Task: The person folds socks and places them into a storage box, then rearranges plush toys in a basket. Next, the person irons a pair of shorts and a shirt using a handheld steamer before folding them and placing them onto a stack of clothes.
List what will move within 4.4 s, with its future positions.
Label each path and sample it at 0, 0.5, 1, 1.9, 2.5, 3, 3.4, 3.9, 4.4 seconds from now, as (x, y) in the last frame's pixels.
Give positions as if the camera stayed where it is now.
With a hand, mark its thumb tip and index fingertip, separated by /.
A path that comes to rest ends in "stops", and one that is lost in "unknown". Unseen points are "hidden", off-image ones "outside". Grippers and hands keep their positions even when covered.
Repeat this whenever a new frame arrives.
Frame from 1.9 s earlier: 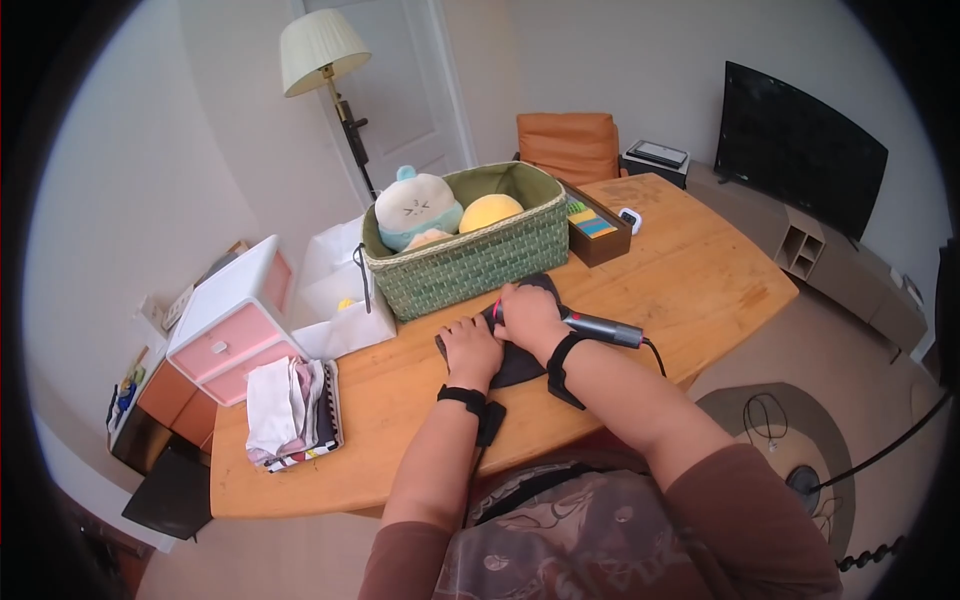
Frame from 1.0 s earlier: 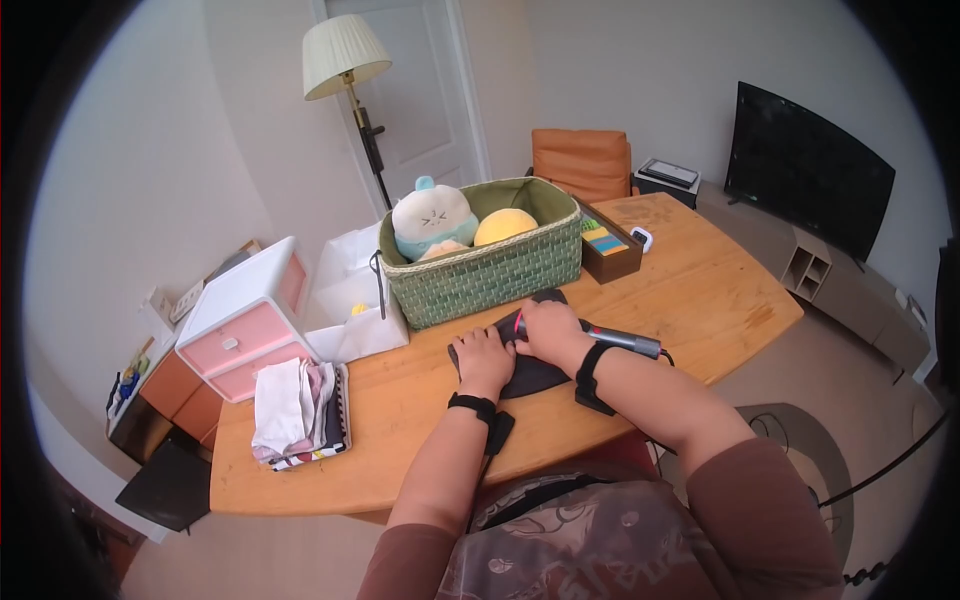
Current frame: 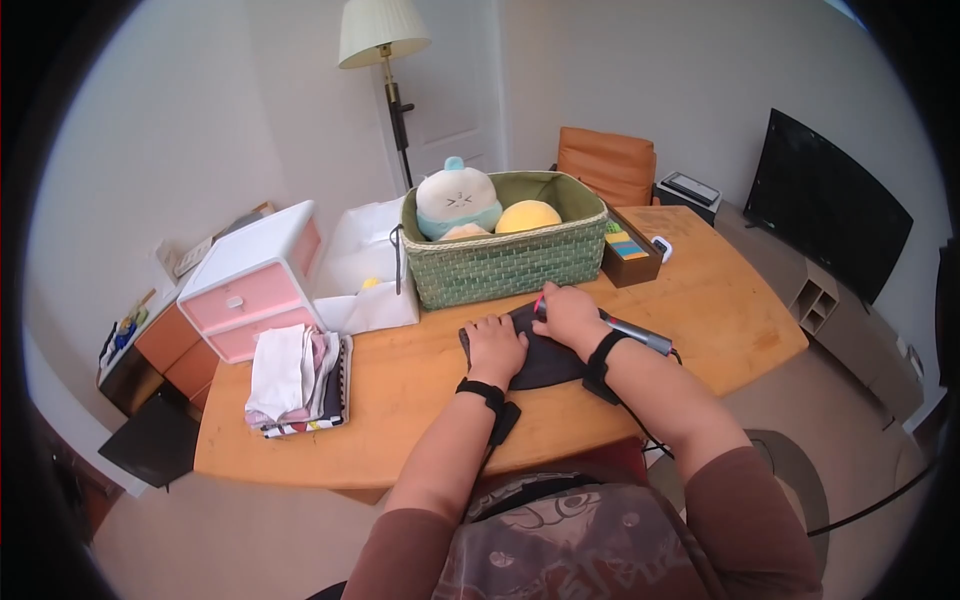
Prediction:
gray and red handheld steamer: (602, 322) (657, 314) (703, 313) stops
folded dark gray shorts: (528, 343) (527, 344) (482, 348) (444, 357) (406, 368) (356, 384) (340, 387) stops
white shorts with navy stripes: (281, 372) (281, 372) (281, 372) (281, 372) (281, 372) (281, 372) (281, 372) (234, 386) (221, 372)
left hand: (522, 335)/(501, 322) (519, 333)/(499, 320) (466, 335)/(449, 321) (431, 345)/(412, 327) (395, 359)/(380, 342) (344, 375)/(331, 358) (327, 374)/(314, 354) (257, 389)/(236, 387) (198, 372)/(208, 367)
right hand: (536, 327)/(553, 298) (593, 326)/(606, 295) (652, 318)/(666, 289) (652, 313)/(666, 274) (603, 333)/(612, 291) (585, 349)/(597, 316) stops

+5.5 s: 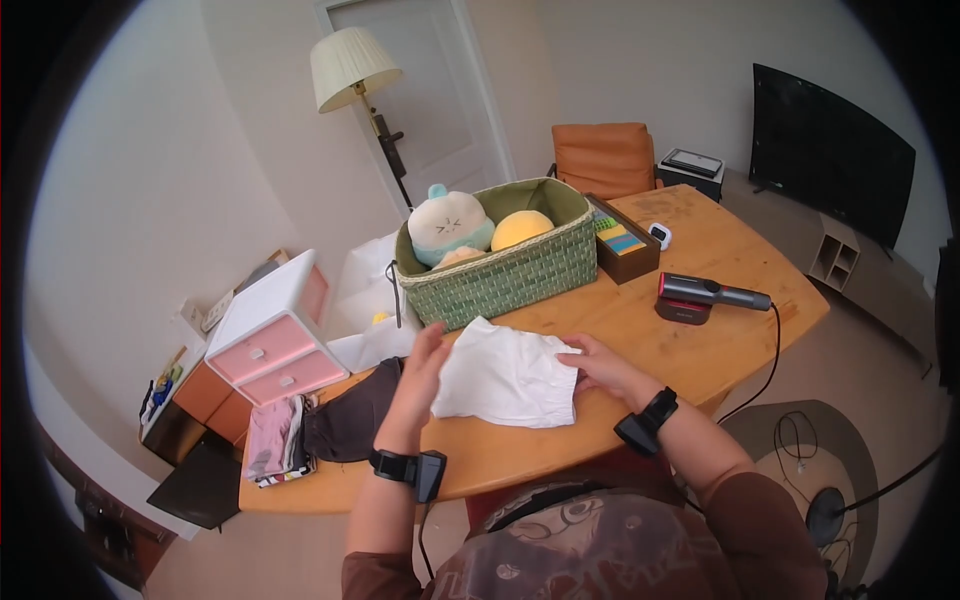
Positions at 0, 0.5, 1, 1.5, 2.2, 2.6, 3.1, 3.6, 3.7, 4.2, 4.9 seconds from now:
white shorts with navy stripes: (504, 375) (476, 386) (498, 394) (521, 359) (512, 361) (534, 381) stops
left hand: (446, 342)/(439, 323) (537, 395)/(527, 364) (518, 396)/(504, 325) (482, 384)/(456, 327) (413, 313)/(394, 290) (491, 341)/(472, 314) unknown
right hand: (555, 353)/(558, 342) (539, 383)/(522, 376) (515, 398)/(505, 349) (525, 328)/(531, 317) (577, 259)/(589, 232) (551, 340)/(554, 303) unknown

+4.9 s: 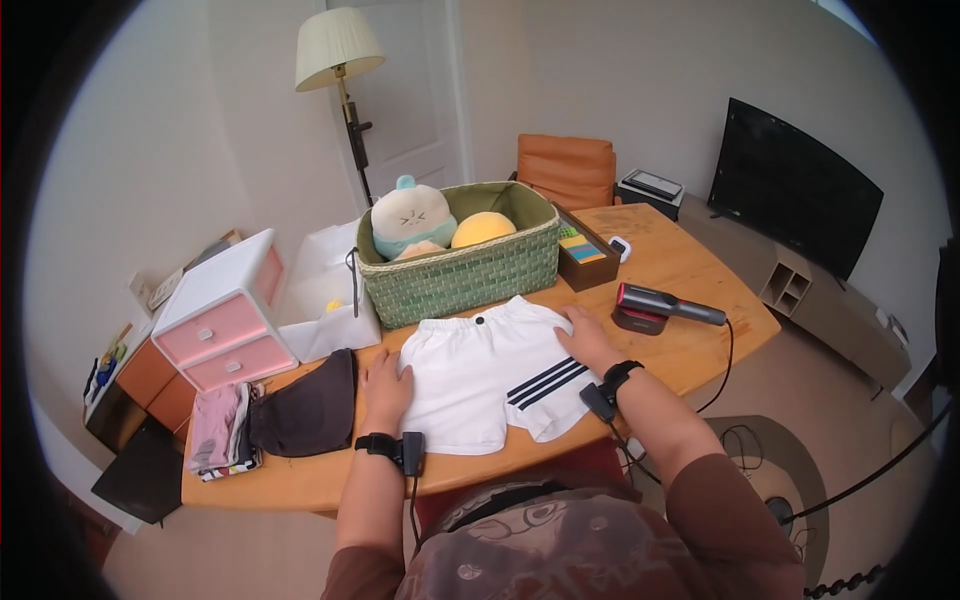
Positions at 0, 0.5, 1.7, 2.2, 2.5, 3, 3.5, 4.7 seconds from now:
gray and red handheld steamer: (665, 307) (664, 303) (647, 312) (547, 339) (544, 336) (552, 336) (565, 336) (562, 328)
right hand: (558, 330)/(562, 312) (660, 313)/(672, 284) (626, 329)/(635, 288) (535, 366)/(526, 314) (519, 366)/(518, 319) (506, 357)/(522, 321) (507, 359)/(525, 328) (501, 339)/(524, 316)

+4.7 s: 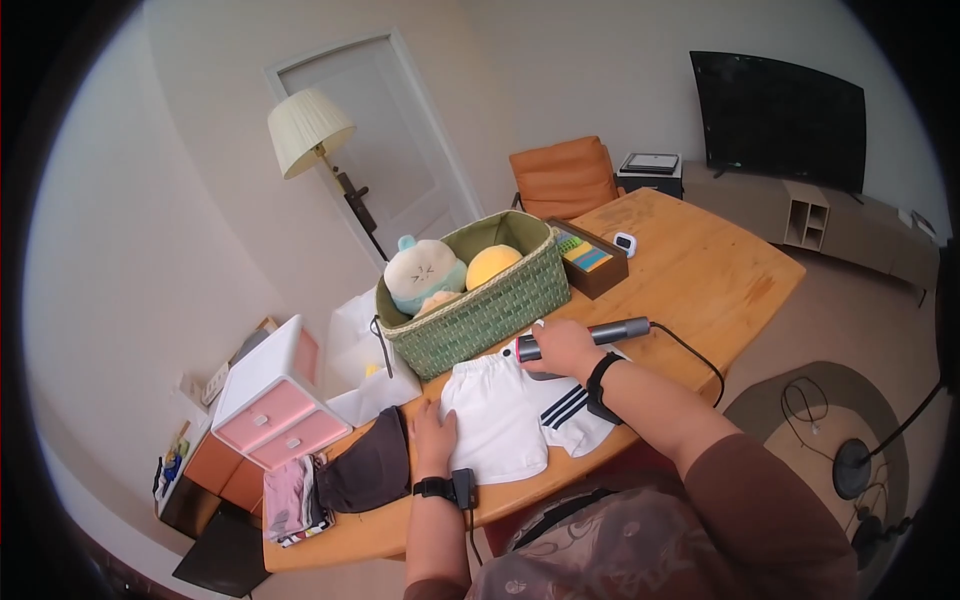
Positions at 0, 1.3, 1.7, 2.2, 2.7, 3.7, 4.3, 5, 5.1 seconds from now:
right hand: (525, 366)/(543, 338) (525, 368)/(543, 337) (535, 382)/(551, 349) (526, 369)/(545, 338) (539, 387)/(555, 355) (536, 380)/(553, 348) stops

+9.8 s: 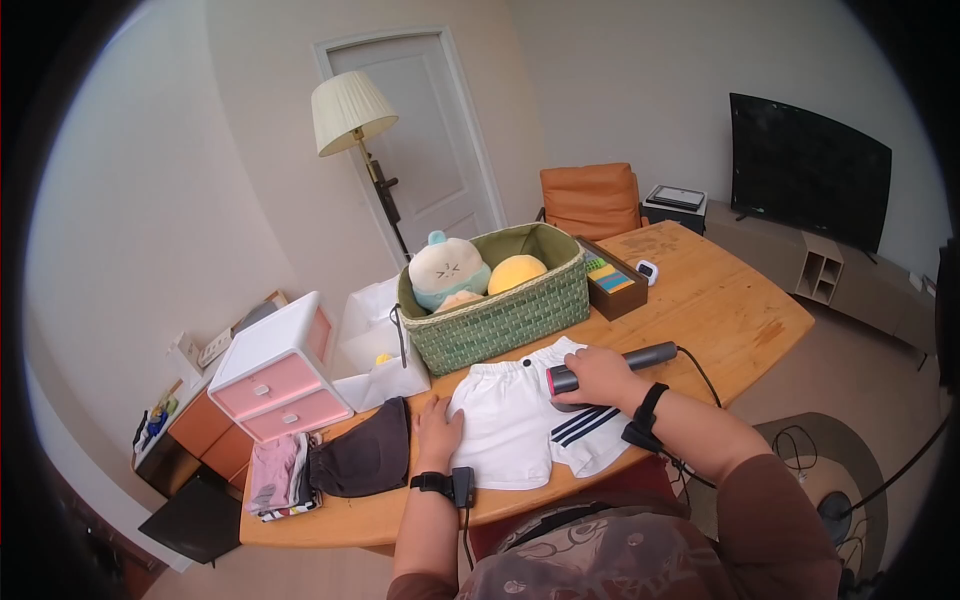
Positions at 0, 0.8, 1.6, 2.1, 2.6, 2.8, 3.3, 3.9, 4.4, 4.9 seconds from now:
right hand: (557, 401)/(576, 369) (556, 395)/(576, 366) (551, 384)/(574, 358) (556, 394)/(576, 365) (550, 382)/(573, 354) (552, 388)/(574, 361) (554, 392)/(576, 364) (554, 390)/(575, 363) (555, 393)/(576, 364) (552, 383)/(575, 358)

